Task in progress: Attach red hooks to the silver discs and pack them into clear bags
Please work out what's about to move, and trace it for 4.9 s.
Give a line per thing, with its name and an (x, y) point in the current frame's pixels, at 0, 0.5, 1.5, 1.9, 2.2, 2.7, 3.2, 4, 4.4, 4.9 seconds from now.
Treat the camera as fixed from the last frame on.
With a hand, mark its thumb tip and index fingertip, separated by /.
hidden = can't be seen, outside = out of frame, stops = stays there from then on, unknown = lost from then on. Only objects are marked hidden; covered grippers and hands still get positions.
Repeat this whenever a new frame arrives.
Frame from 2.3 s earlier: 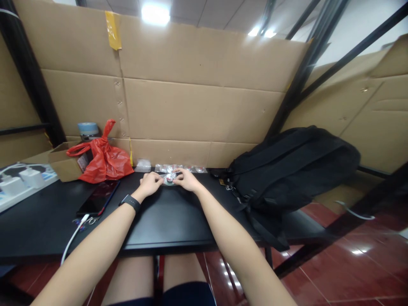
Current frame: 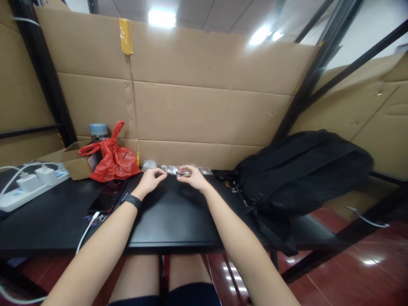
silver disc: (184, 173) (176, 173) (176, 185) (185, 193) stops
silver disc: hidden hidden hidden hidden hidden (193, 182) (194, 182) (193, 179) (192, 172) (186, 174)
small clear bag: hidden hidden hidden hidden hidden (157, 161) (172, 177) stops
small red hook: (166, 174) (170, 173) (179, 179) (188, 191) stops
small red hook: hidden hidden hidden hidden hidden hidden (158, 180) (159, 176) (162, 176) (168, 179)
left hand: (167, 175)/(167, 176) (172, 177)/(169, 173) (161, 180)/(161, 176) (154, 176)/(154, 173) (156, 174)/(157, 175) (160, 171)/(163, 166) (154, 179)/(160, 174) (158, 175)/(157, 176) (162, 176)/(164, 177) (169, 181)/(167, 180)
right hand: (178, 180)/(179, 171) (172, 182)/(174, 170) (178, 180)/(179, 182) (180, 184)/(184, 187) (182, 180)/(184, 183) (191, 181)/(192, 179) (192, 186)/(192, 181) (192, 182)/(194, 177) (187, 178)/(190, 173) (183, 182)/(184, 175)

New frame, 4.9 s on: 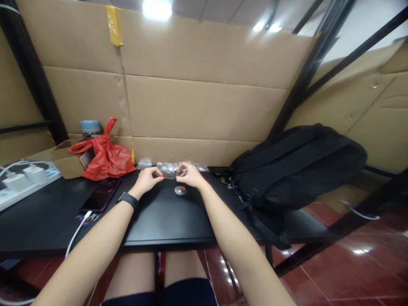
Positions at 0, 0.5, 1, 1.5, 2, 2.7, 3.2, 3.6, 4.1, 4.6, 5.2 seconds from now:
silver disc: (180, 190) (180, 190) (180, 190) (180, 190) (180, 190) (176, 184) (173, 176) (173, 175) (173, 172) (180, 170) (182, 178)
silver disc: (181, 171) (174, 171) (171, 170) (168, 172) (166, 176) (167, 178) (167, 173) (168, 173) (171, 172) (180, 170) (182, 178)
small red hook: (183, 189) (183, 189) (183, 189) (183, 189) (183, 189) (178, 180) (171, 173) hidden hidden hidden hidden
left hand: (164, 178)/(162, 178) (168, 173)/(168, 173) (165, 171)/(165, 171) (165, 169)/(166, 168) (170, 180)/(169, 178) (167, 178)/(166, 181) (167, 172)/(167, 174) (169, 173)/(167, 174) (168, 171)/(166, 173) (165, 180)/(165, 178) (172, 195)/(172, 189)
right hand: (177, 179)/(178, 172) (169, 178)/(170, 169) (167, 172)/(169, 170) (169, 173)/(169, 176) (170, 176)/(170, 179) (179, 185)/(179, 186) (169, 173)/(172, 174) (169, 173)/(170, 168) (168, 178)/(165, 166) (176, 179)/(175, 164) (181, 189)/(180, 182)

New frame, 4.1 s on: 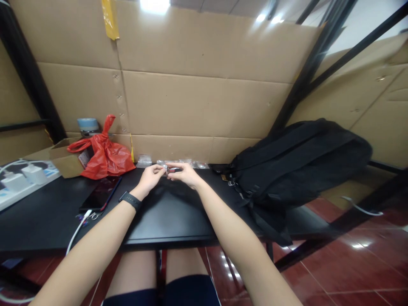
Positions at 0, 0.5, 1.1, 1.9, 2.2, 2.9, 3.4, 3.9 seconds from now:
silver disc: (173, 170) (180, 168) (183, 176) (183, 179) (180, 178) (171, 175) stops
silver disc: (171, 170) (180, 167) (183, 176) (183, 179) (180, 178) (171, 175) stops
small clear bag: hidden (168, 173) (172, 178) (172, 177) (171, 177) stops
left hand: (168, 169)/(166, 171) (165, 178)/(165, 176) (172, 193)/(172, 187) (171, 196)/(175, 189) (171, 196)/(175, 189) (170, 198)/(174, 191) (166, 188)/(169, 184) (164, 182)/(166, 180)
right hand: (168, 177)/(165, 164) (176, 177)/(174, 162) (181, 187)/(180, 180) (180, 188)/(181, 184) (177, 186)/(179, 182) (173, 178)/(171, 173) (182, 186)/(173, 184) (181, 185)/(173, 181)

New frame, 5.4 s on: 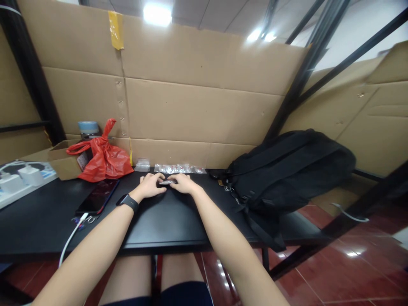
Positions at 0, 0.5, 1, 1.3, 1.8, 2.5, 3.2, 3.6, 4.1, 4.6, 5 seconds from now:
silver disc: hidden (166, 182) (166, 178) (165, 175) (170, 172) hidden hidden hidden hidden hidden hidden
silver disc: hidden (166, 182) (166, 178) (165, 175) (170, 172) hidden hidden hidden hidden hidden hidden
small clear bag: (166, 182) (166, 182) (167, 178) (165, 174) (170, 172) (198, 169) stops
silver disc: hidden hidden hidden hidden hidden (190, 182) (189, 180) (184, 174) (170, 174) (169, 173) (167, 172)
small red hook: hidden hidden hidden hidden hidden (148, 180) (147, 177) (156, 177) (162, 174) stops
left hand: (164, 189)/(165, 180) (159, 183)/(161, 177) (160, 181)/(162, 173) (159, 176)/(158, 169) (165, 180)/(164, 167) (147, 182)/(147, 177) (147, 175)/(148, 177) (156, 179)/(156, 179) (163, 176)/(165, 177) stops
right hand: (171, 185)/(167, 181) (171, 185)/(169, 175) (169, 179)/(170, 172) (169, 176)/(169, 171) (175, 175)/(177, 168) (199, 169)/(202, 164) (186, 185)/(187, 180) (179, 178)/(180, 173) (165, 180)/(166, 171) (163, 181)/(165, 172) (166, 173)/(167, 177)

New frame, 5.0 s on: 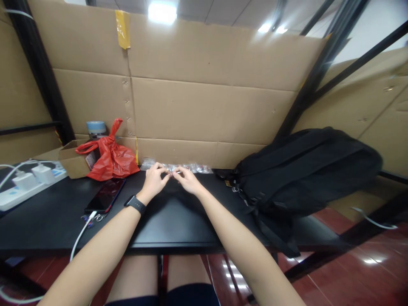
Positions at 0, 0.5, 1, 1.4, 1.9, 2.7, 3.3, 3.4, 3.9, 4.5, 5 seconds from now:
silver disc: (173, 172) (174, 175) (176, 190) (176, 190) (176, 190) (176, 190) (176, 190) (176, 190) (176, 190) (175, 191) (176, 180)
silver disc: hidden hidden hidden (193, 180) (195, 179) (184, 173) (174, 171) (173, 171) (171, 177) (168, 178) (171, 178)
small red hook: (171, 173) (174, 176) (178, 186) (178, 189) (178, 189) (178, 189) (178, 189) (178, 189) (178, 189) (177, 186) (176, 176)
small red hook: hidden hidden (155, 179) (156, 181) (156, 175) (167, 174) (170, 172) (171, 173) (173, 177) (166, 176) hidden
left hand: (170, 174)/(170, 175) (171, 176)/(172, 173) (151, 176)/(154, 174) (155, 181)/(157, 181) (156, 174)/(157, 176) (167, 174)/(167, 175) (170, 172)/(169, 173) (170, 173)/(169, 173) (173, 181)/(174, 179) (166, 177)/(166, 179) (170, 178)/(170, 179)
right hand: (172, 173)/(173, 176) (173, 176)/(175, 180) (177, 183)/(178, 186) (192, 185)/(191, 179) (194, 184)/(194, 178) (181, 181)/(180, 172) (171, 172)/(172, 173) (172, 172)/(173, 176) (173, 176)/(174, 181) (177, 190)/(177, 190) (172, 178)/(176, 178)

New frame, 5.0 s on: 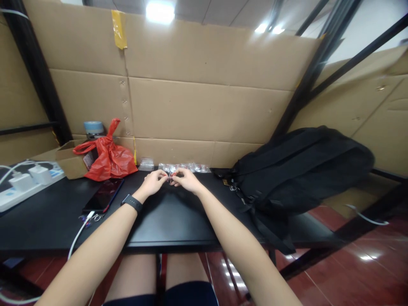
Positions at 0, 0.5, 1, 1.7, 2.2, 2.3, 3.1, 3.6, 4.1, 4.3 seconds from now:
silver disc: (173, 179) (174, 176) (180, 174) (187, 170) (190, 173) (190, 174) (180, 182) (175, 178) stops
silver disc: (169, 178) (171, 175) (180, 174) (187, 170) (190, 173) (190, 174) (180, 182) (175, 178) stops
small clear bag: hidden hidden hidden (168, 169) (177, 182) (176, 181) stops
left hand: (168, 178)/(168, 179) (168, 177)/(169, 179) (151, 174)/(151, 173) (163, 173)/(167, 165) (176, 195)/(177, 192) (177, 196)/(179, 189) (173, 201)/(179, 193) (172, 199)/(177, 194) (169, 188)/(171, 180) (167, 182)/(167, 183)
right hand: (170, 177)/(173, 178) (168, 181)/(167, 173) (174, 181)/(174, 172) (181, 175)/(181, 166) (186, 180)/(183, 170) (185, 182)/(183, 173) (182, 188)/(177, 184) (176, 181)/(174, 179) (181, 194)/(175, 183) (180, 190)/(175, 183)

